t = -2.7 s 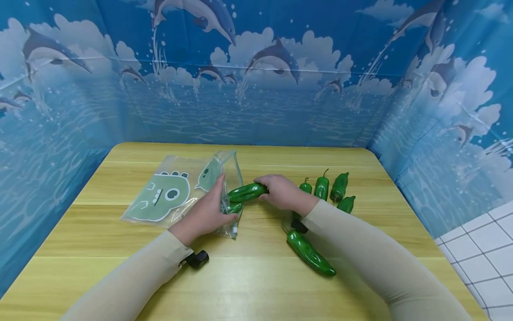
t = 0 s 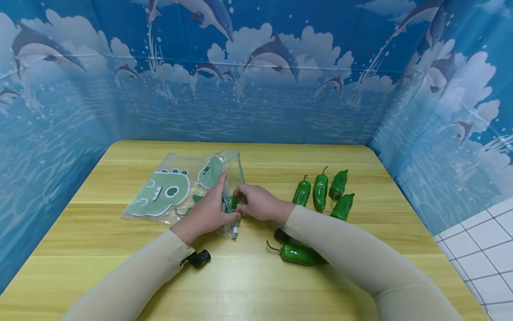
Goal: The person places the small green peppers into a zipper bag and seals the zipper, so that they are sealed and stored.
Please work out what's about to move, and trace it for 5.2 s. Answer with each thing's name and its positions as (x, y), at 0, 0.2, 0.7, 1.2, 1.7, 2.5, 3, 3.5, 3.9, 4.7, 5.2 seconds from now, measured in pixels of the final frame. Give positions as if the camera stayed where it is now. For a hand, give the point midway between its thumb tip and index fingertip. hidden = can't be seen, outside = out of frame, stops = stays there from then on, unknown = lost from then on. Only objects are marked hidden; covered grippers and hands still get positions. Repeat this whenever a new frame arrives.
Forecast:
small green pepper: (301, 195) (301, 195) (301, 195) (301, 195) (301, 195) (293, 199) (294, 198) (295, 199) (293, 196) (283, 193) (270, 189)
right hand: (243, 204) (242, 203) (242, 202) (271, 181) (303, 187) (305, 192) (305, 192) (305, 192) (304, 191) (300, 192) (290, 188)

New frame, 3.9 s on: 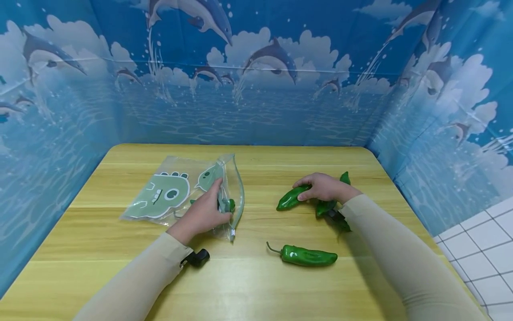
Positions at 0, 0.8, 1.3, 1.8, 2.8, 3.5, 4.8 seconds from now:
small green pepper: (293, 198) (285, 196) (273, 191) (256, 192) (244, 193) (237, 192) (230, 192)
right hand: (303, 193) (299, 193) (290, 190) (274, 190) (262, 192) (254, 192) (246, 192)

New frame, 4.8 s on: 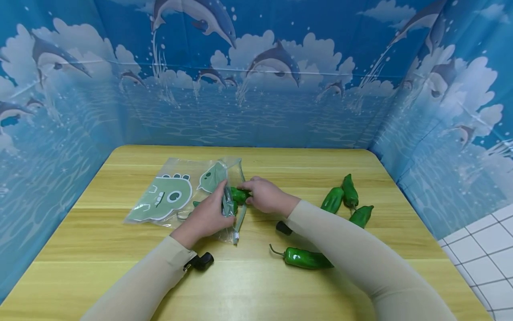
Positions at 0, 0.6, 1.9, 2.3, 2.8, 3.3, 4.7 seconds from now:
small green pepper: (235, 194) (231, 194) (225, 193) (221, 190) (216, 188) stops
right hand: (249, 194) (247, 193) (255, 195) (253, 195) (249, 197) (246, 196) (271, 178)

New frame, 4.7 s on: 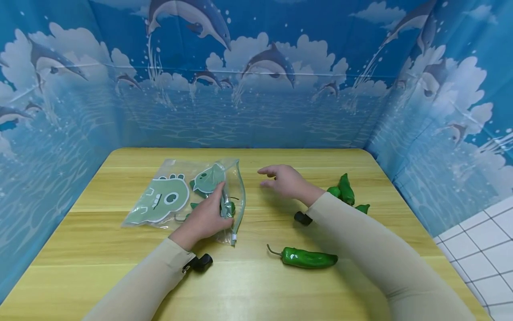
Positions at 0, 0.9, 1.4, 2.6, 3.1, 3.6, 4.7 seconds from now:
long green pepper with curved stem: (308, 259) (308, 259) (308, 259) (308, 249) (306, 244) (298, 234) (281, 209)
right hand: (267, 178) (290, 212) (297, 247) (303, 247) (302, 245) (291, 233) (280, 206)

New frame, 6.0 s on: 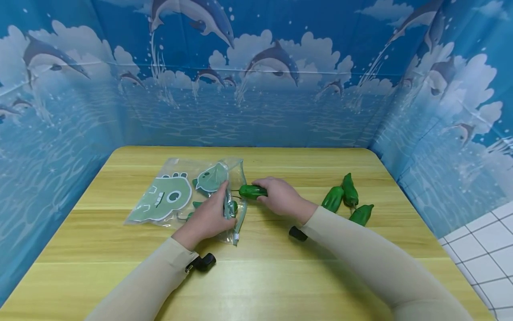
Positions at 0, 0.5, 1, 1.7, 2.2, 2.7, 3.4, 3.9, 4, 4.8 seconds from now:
long green pepper with curved stem: (261, 193) (249, 191) (241, 192) (236, 192) (232, 192) (230, 192) (227, 192) (224, 191) (224, 191) (219, 190)
right hand: (261, 191) (254, 188) (249, 190) (249, 192) (249, 192) (249, 193) (245, 193) (248, 195) (247, 195) (243, 195)

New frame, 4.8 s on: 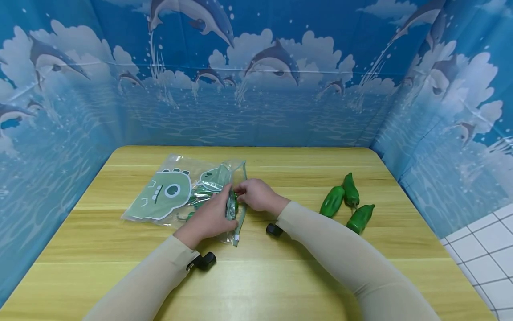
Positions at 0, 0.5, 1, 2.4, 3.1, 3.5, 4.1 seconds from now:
right hand: (243, 195) (257, 184) (281, 174) (345, 182) (358, 194) (364, 194) (366, 192)

